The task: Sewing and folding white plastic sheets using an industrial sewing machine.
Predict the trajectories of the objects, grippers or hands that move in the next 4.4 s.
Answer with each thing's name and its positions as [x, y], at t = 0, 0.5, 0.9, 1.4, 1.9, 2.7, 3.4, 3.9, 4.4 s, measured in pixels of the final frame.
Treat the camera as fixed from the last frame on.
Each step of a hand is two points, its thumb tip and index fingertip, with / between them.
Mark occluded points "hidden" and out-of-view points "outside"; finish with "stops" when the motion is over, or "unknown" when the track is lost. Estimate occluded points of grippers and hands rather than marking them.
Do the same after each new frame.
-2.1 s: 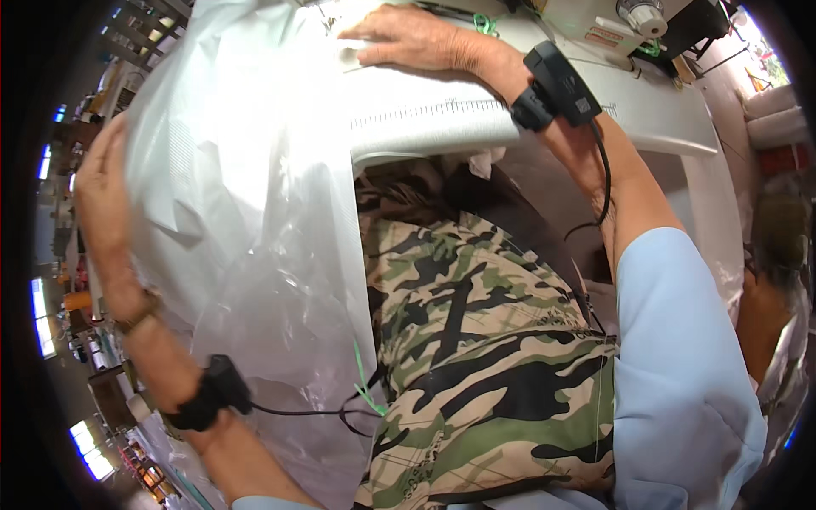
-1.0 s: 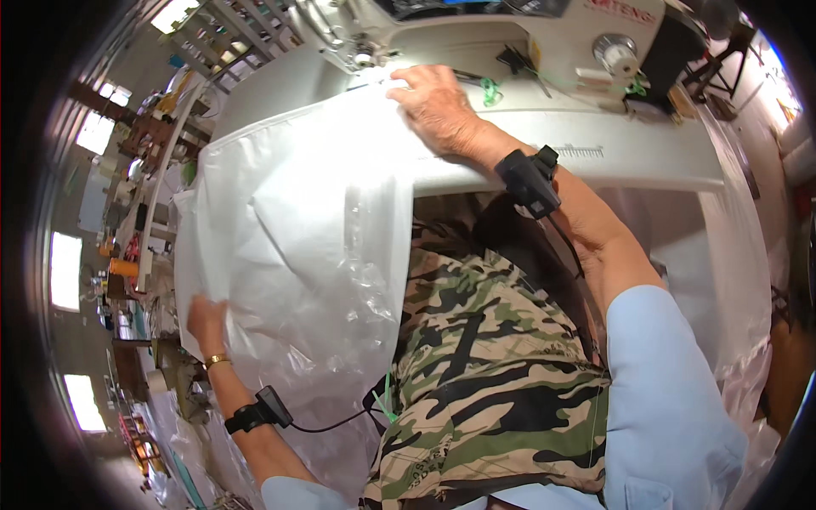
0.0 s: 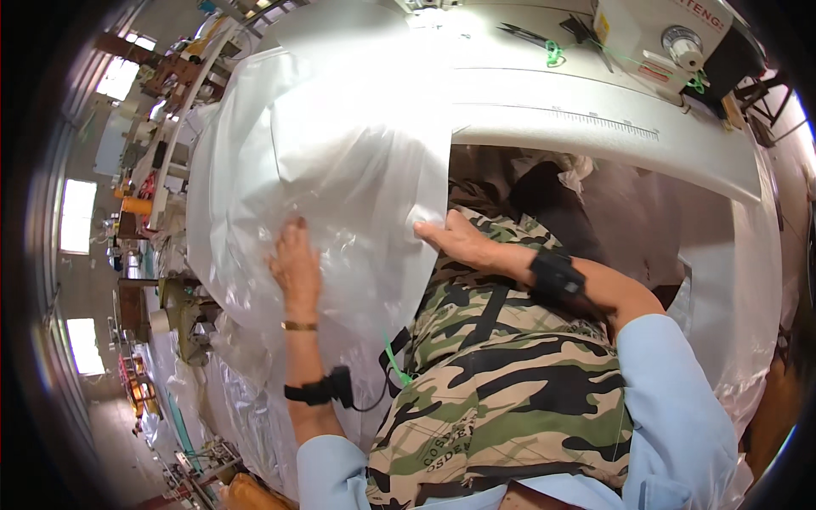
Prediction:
white woven plastic bag with clear liner: [329, 178] [350, 188] [367, 186] [355, 198] [313, 181] [347, 168] [327, 179] [340, 165] [342, 158]
left hand: [318, 250]/[305, 221] [397, 221]/[398, 210] [316, 215]/[314, 216] [358, 234]/[355, 237] [304, 233]/[302, 232] [380, 214]/[376, 198] [224, 212]/[236, 216] [168, 186]/[180, 200] [340, 308]/[327, 317]
right hand: [415, 228]/[426, 243] [474, 244]/[449, 228] [531, 224]/[489, 192] [515, 240]/[476, 204] [491, 251]/[475, 240] [448, 266]/[457, 256] [385, 156]/[384, 168] [425, 219]/[413, 233] [457, 163]/[464, 164]

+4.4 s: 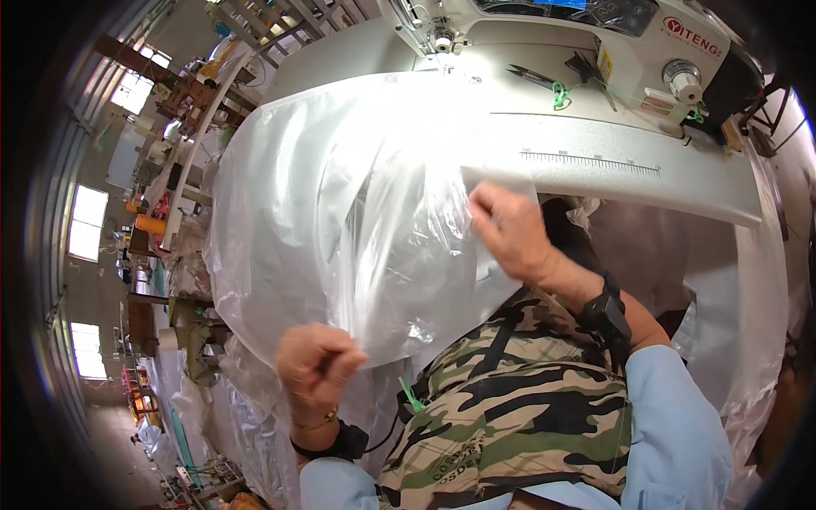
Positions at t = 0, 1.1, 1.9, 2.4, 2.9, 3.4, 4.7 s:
white woven plastic bag with clear liner: [363, 204] [362, 241] [371, 222] [373, 212] [373, 220] [370, 221] [339, 230]
left hand: [363, 346]/[350, 353] [372, 290]/[370, 294] [415, 294]/[411, 294] [360, 278]/[360, 286] [293, 258]/[292, 262] [372, 277]/[375, 263] [228, 238]/[224, 225]
right hand: [471, 207]/[477, 208] [514, 302]/[490, 302] [478, 215]/[460, 222] [448, 243]/[441, 250] [550, 251]/[555, 252] [523, 288]/[527, 299] [406, 268]/[406, 259]

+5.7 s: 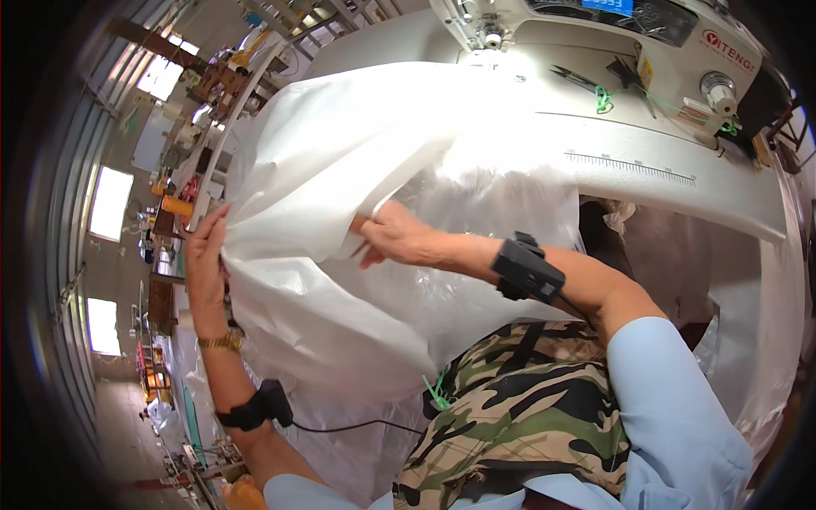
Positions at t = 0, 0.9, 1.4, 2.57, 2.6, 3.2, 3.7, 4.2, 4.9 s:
white woven plastic bag with clear liner: [383, 210] [391, 221] [425, 200] [438, 188] [440, 187] [437, 191] [430, 199] [417, 206] [430, 194]
left hand: [221, 220]/[227, 205] [412, 294]/[402, 273] [420, 226]/[440, 172] [447, 192]/[432, 168] [448, 196]/[433, 176] [486, 199]/[466, 212] [499, 218]/[496, 214] [480, 220]/[480, 216] [466, 214]/[467, 215]
right hand: [346, 224]/[346, 236] [372, 411]/[375, 416] [403, 394]/[420, 374] [396, 273]/[403, 280] [396, 282]/[402, 283] [553, 219]/[549, 209] [500, 224]/[499, 224] [499, 234]/[504, 243] [466, 261]/[484, 256]

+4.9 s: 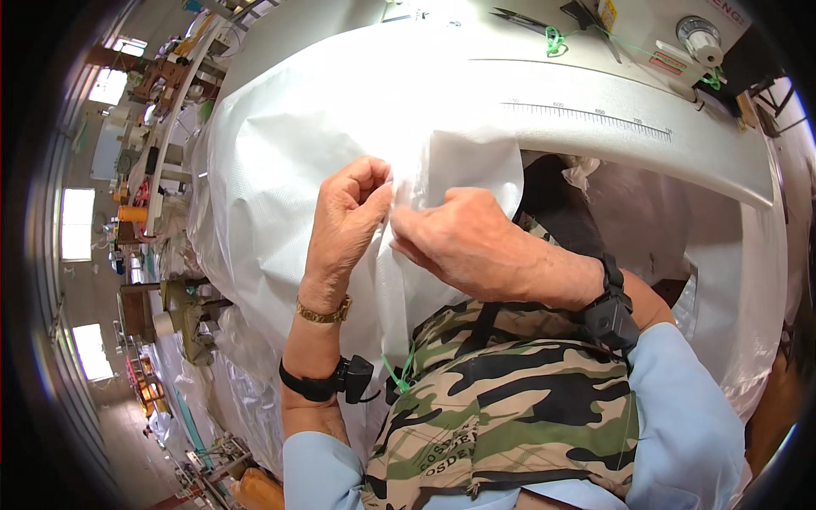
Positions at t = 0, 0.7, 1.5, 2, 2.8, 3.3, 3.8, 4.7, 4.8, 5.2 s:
white woven plastic bag with clear liner: [351, 166] [364, 151] [356, 159] [356, 148] [328, 159] [311, 155] [287, 144] [295, 169] stops
left hand: [397, 183]/[399, 184] [388, 155]/[394, 167] [378, 157]/[376, 161] [359, 151]/[355, 155] [393, 137]/[393, 146] [404, 156]/[392, 172] [335, 125]/[316, 134] [362, 196]/[361, 198] [370, 193]/[363, 195] [365, 187]/[368, 167]
right hand: [396, 240]/[417, 233] [395, 254]/[390, 246] [401, 195]/[399, 216] [409, 181]/[406, 174] [468, 196]/[488, 205] [391, 249]/[398, 227] [303, 230]/[294, 217] [422, 48]/[412, 44] [424, 45]/[414, 41] [434, 44]/[425, 44]

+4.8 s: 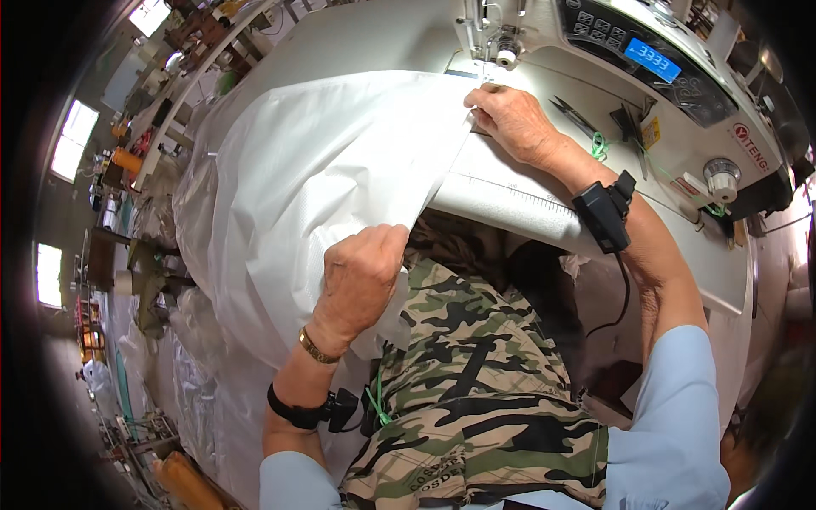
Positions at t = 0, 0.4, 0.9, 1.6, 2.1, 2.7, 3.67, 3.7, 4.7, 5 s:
white woven plastic bag with clear liner: [325, 198] [325, 195] [335, 202] [332, 208] [328, 206] [333, 215] [338, 215] [338, 215] [337, 203] [336, 187]
left hand: [396, 246]/[391, 247] [396, 242]/[405, 224] [421, 258]/[432, 220] [429, 228]/[424, 228] [408, 233]/[410, 213] [462, 252]/[474, 226] [449, 253]/[455, 225] [449, 252]/[456, 224] [460, 220]/[460, 226] [457, 184]/[459, 189]
right hand: [479, 111]/[471, 104] [487, 112]/[479, 109] [476, 111]/[477, 108] [487, 111]/[476, 109] [483, 106]/[473, 105] [481, 109]/[470, 105] [477, 121]/[495, 114] [477, 122]/[494, 115] [485, 129]/[482, 120] [483, 129]/[481, 110]

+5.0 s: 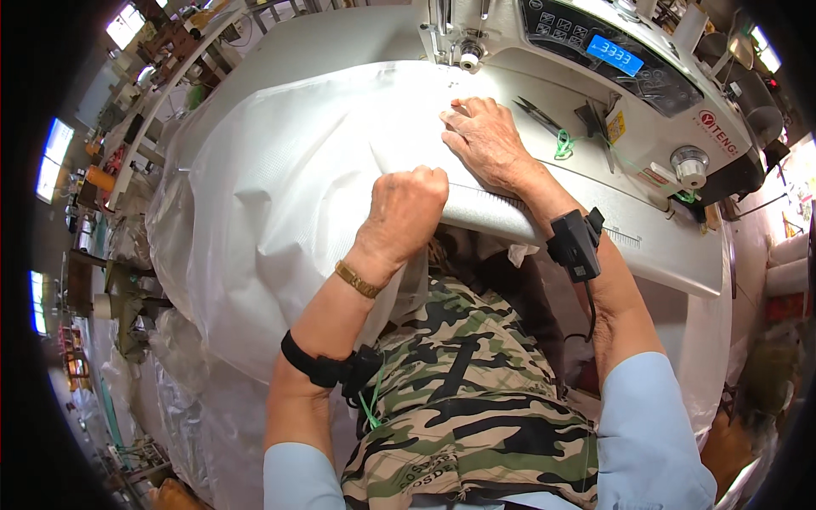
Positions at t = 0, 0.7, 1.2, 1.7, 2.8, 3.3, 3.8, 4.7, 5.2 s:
white woven plastic bag with clear liner: [306, 198] [299, 197] [284, 221] [290, 217] [352, 236] [324, 245] [323, 271] [336, 276] [341, 294]
left hand: [425, 188]/[427, 193] [436, 154]/[426, 117] [321, 160]/[318, 130] [328, 154]/[325, 124] [329, 175]/[324, 141] [326, 318]/[292, 294] [165, 313]/[158, 305] [335, 306]/[334, 306] [371, 328]/[361, 331]
right hand: [449, 133]/[446, 115] [447, 129]/[453, 115] [434, 236]/[415, 220] [366, 282]/[367, 276] [521, 312]/[533, 317] [343, 280]/[357, 270] [346, 314]/[354, 315] [419, 289]/[428, 278] [406, 398]/[417, 394]

